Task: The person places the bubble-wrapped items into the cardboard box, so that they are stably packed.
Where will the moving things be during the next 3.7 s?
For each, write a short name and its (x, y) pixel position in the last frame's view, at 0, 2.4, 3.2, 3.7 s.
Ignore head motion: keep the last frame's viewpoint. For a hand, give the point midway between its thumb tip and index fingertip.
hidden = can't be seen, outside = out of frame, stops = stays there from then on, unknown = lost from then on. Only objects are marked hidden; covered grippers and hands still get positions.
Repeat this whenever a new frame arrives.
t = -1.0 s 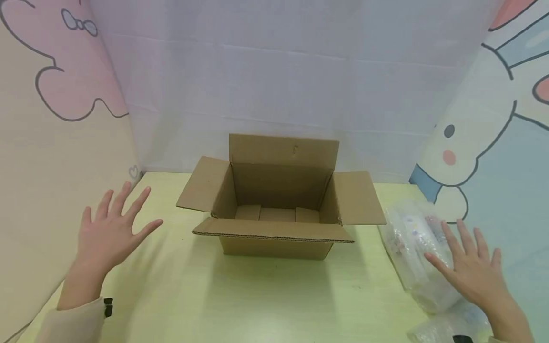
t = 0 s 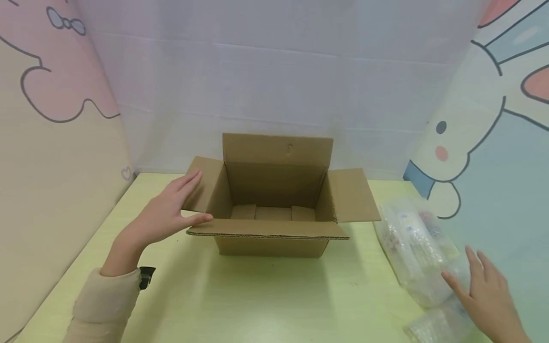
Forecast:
bubble-wrapped blue and white item: (442, 322) hidden (422, 186) (348, 163)
left hand: (205, 195) (214, 216) stops

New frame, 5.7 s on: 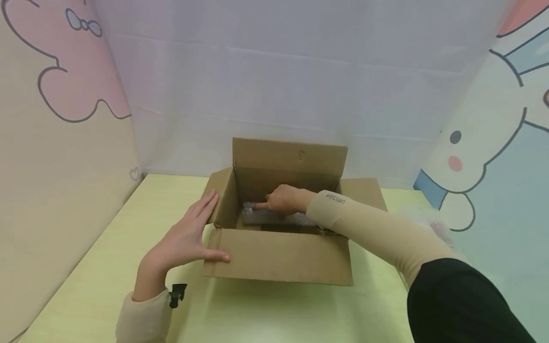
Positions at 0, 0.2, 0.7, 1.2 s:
right hand: (265, 215) (267, 215) (267, 204) (288, 180)

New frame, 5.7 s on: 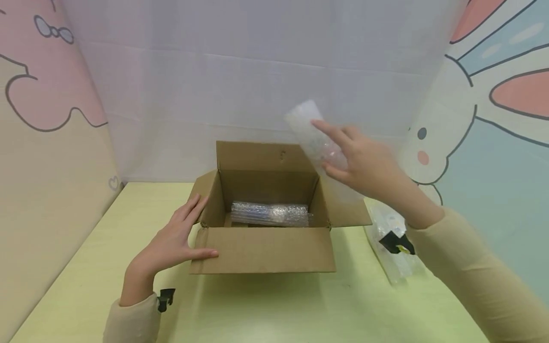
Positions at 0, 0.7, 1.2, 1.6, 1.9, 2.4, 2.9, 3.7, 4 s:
bubble-wrapped pinkish item: (326, 154) (268, 204) (265, 222) (264, 225) (264, 226) stops
right hand: (317, 145) (254, 204) (246, 225) (247, 230) (247, 231) (252, 235) (255, 224) (313, 170) unknown

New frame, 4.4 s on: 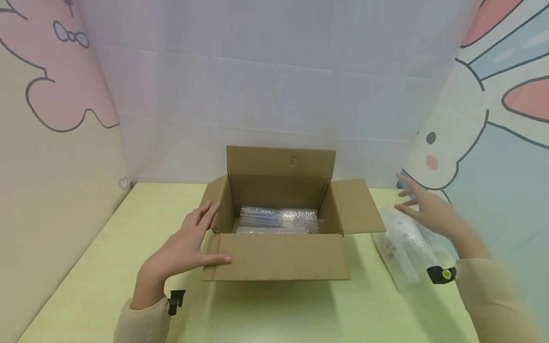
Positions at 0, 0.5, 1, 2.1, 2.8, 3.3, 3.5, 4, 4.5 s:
slim bubble-wrapped item: (392, 258) (392, 258) (392, 258) (392, 255) (417, 199) (367, 175) (332, 175) (282, 189) (277, 210)
right hand: (394, 189) (389, 223) (384, 237) (377, 238) (404, 197) (356, 178) (326, 182) (279, 200) (269, 216)

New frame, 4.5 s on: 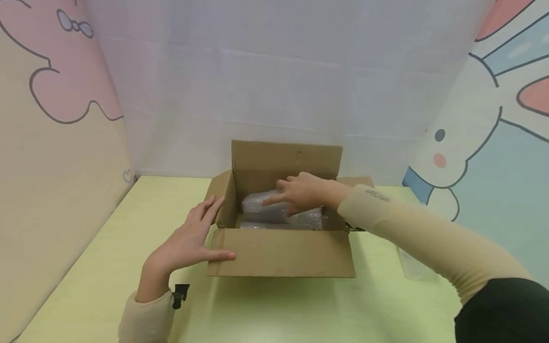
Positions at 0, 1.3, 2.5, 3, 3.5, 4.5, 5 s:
thick bubble-wrapped white bottle: (420, 241) (420, 241) (420, 241) (420, 241) (420, 239) (415, 215) (411, 169)
right hand: (274, 212) (282, 209) (384, 165) (409, 210) (407, 230) (409, 212) (413, 177)

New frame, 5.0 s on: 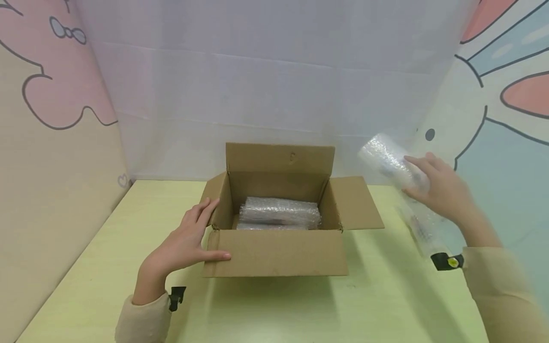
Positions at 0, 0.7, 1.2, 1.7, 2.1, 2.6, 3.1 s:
thick bubble-wrapped white bottle: (398, 168) (314, 166) (285, 199) (279, 219) stops
right hand: (402, 175) (325, 172) (280, 200) (269, 220) (270, 222) (273, 224) (282, 206)

